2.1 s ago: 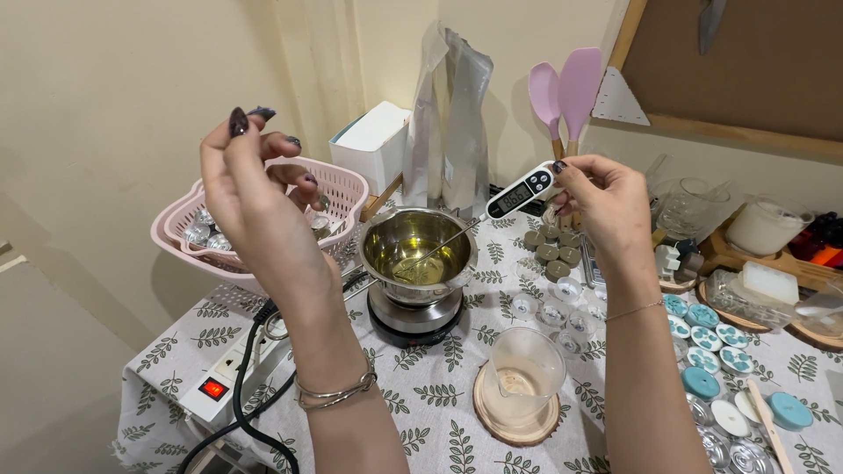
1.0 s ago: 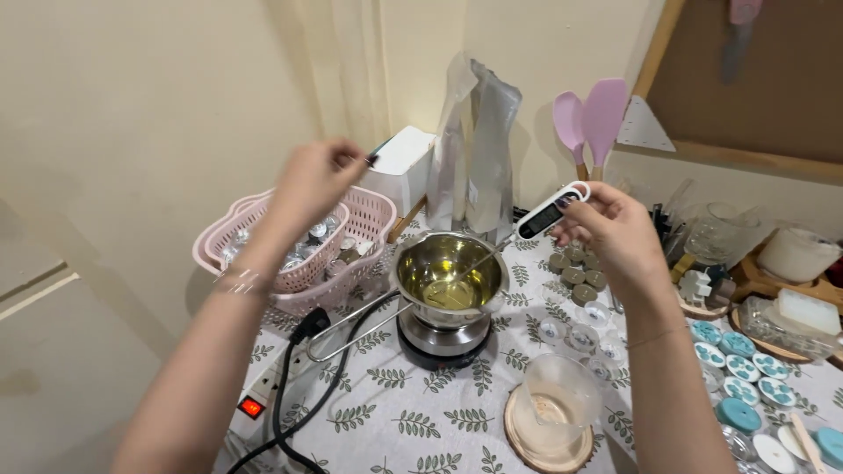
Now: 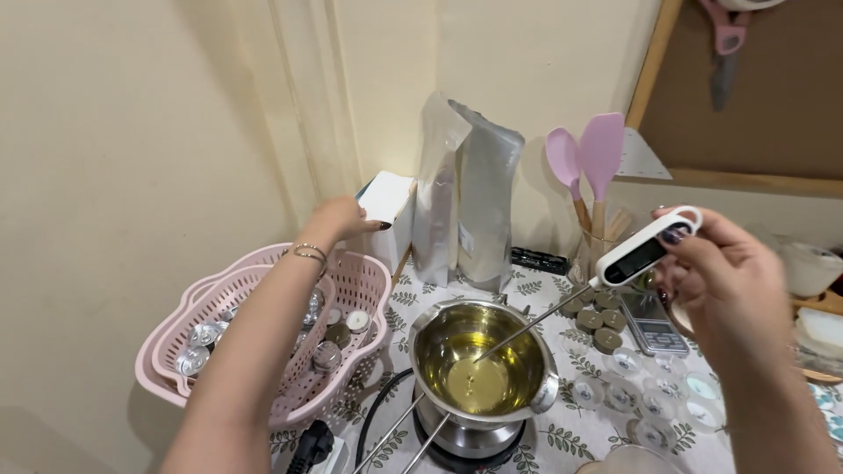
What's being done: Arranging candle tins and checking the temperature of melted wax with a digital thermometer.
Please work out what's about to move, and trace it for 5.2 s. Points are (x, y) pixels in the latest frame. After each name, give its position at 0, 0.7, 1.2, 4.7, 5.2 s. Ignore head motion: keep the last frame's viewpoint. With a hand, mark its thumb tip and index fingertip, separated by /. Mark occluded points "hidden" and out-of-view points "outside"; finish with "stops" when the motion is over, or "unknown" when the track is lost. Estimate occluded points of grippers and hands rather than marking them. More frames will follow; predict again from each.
white digital probe thermometer: (643, 252) (648, 249) (647, 249) (727, 274) (819, 414)
white paper tissue: (385, 198) (384, 198) (381, 203) hidden outside
left hand: (378, 227)/(361, 223) (361, 216)/(364, 204) (361, 220)/(354, 213) unknown
right hand: (676, 242)/(662, 220) (689, 241)/(684, 213) (682, 243)/(674, 216) (768, 264)/(772, 263) outside/(806, 356)

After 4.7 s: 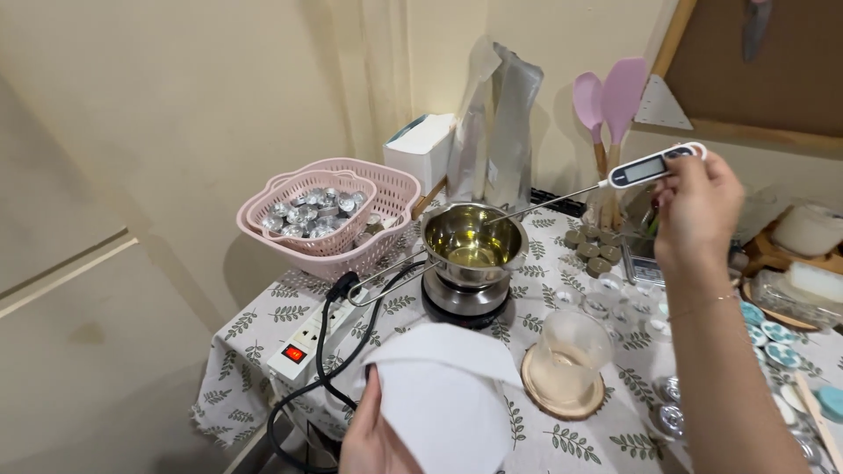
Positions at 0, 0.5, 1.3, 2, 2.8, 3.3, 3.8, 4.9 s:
white digital probe thermometer: (649, 167) (667, 247) (798, 266) outside outside outside outside outside
right hand: (680, 160)/(681, 157) (706, 225)/(671, 210) outside/(791, 225) outside outside outside outside outside

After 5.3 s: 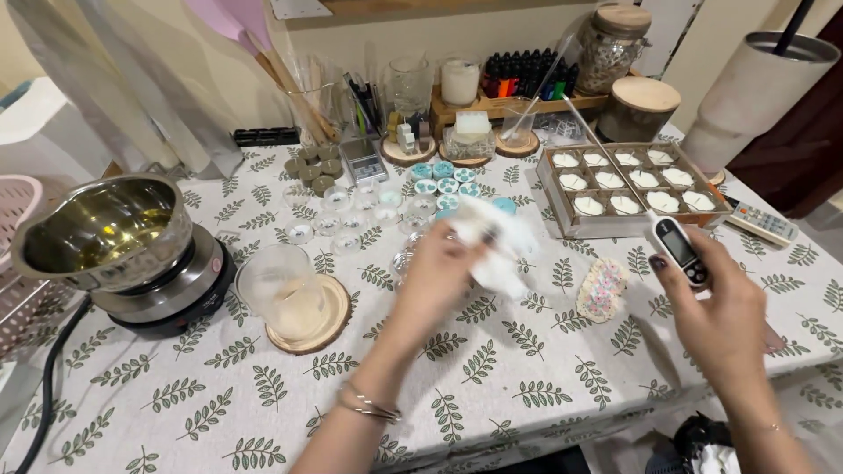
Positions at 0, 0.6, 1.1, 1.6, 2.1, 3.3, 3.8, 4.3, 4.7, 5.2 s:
white digital probe thermometer: (677, 249) (599, 264) (548, 249) (561, 270) (570, 283) (625, 268) (558, 269) (551, 266) (544, 263) (544, 263)
white paper tissue: (494, 246) (520, 326) (520, 326) (520, 326) (520, 326) (583, 327) (476, 292) (444, 305) (466, 297) (488, 292)
clear plastic probe cover: hidden (418, 307) (412, 309) (377, 269) (406, 277) (574, 235) (548, 220) (534, 211) stops
left hand: (479, 236)/(471, 223) (438, 308)/(405, 283) (410, 316)/(401, 305) (370, 279)/(385, 278) (377, 277)/(392, 281) (574, 371)/(577, 327) (451, 287)/(454, 280) (412, 296)/(428, 284) (429, 306)/(429, 280) (440, 312)/(453, 296)
right hand: (658, 263)/(678, 233) (595, 280)/(600, 253) (548, 267)/(552, 235) (570, 286)/(564, 246) (580, 302)/(572, 262) (616, 279)/(634, 268) (536, 279)/(563, 270) (518, 260)/(502, 269) (494, 287)/(476, 275) (528, 288)/(509, 279)

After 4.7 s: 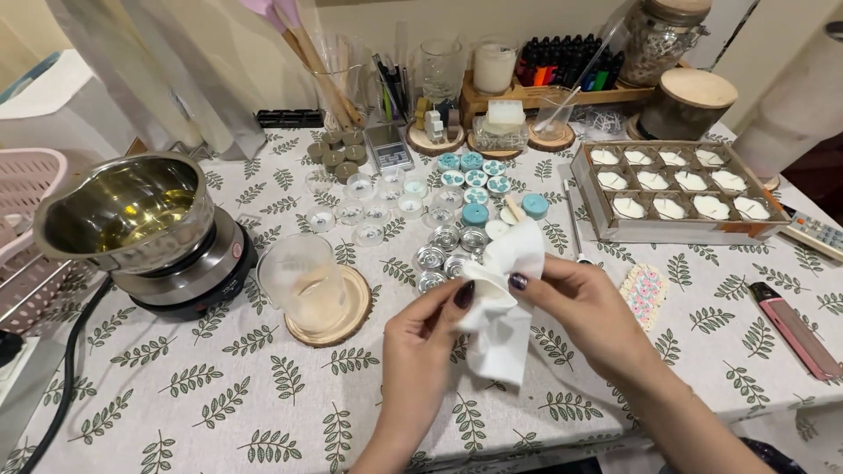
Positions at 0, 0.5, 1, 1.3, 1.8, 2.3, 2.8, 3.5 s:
white digital probe thermometer: (582, 259) (582, 259) (582, 259) (582, 259) (582, 259) (582, 259) (582, 259) (595, 199)
white paper tissue: (501, 300) (524, 296) (527, 314) (508, 308) (548, 375) (477, 327) (501, 373) (483, 349)
left hand: (454, 304)/(454, 276) (467, 310)/(479, 294) (492, 316)/(479, 284) (427, 293)/(456, 303) (464, 420)/(492, 352) (451, 313)/(453, 319) (450, 350)/(477, 301) (482, 207)/(453, 149)
right hand: (523, 288)/(503, 273) (559, 290)/(538, 279) (540, 284)/(519, 283) (575, 283)/(549, 278) (596, 304)/(597, 321) (526, 312)/(503, 321) (560, 344)/(532, 352) (599, 218)/(576, 187)

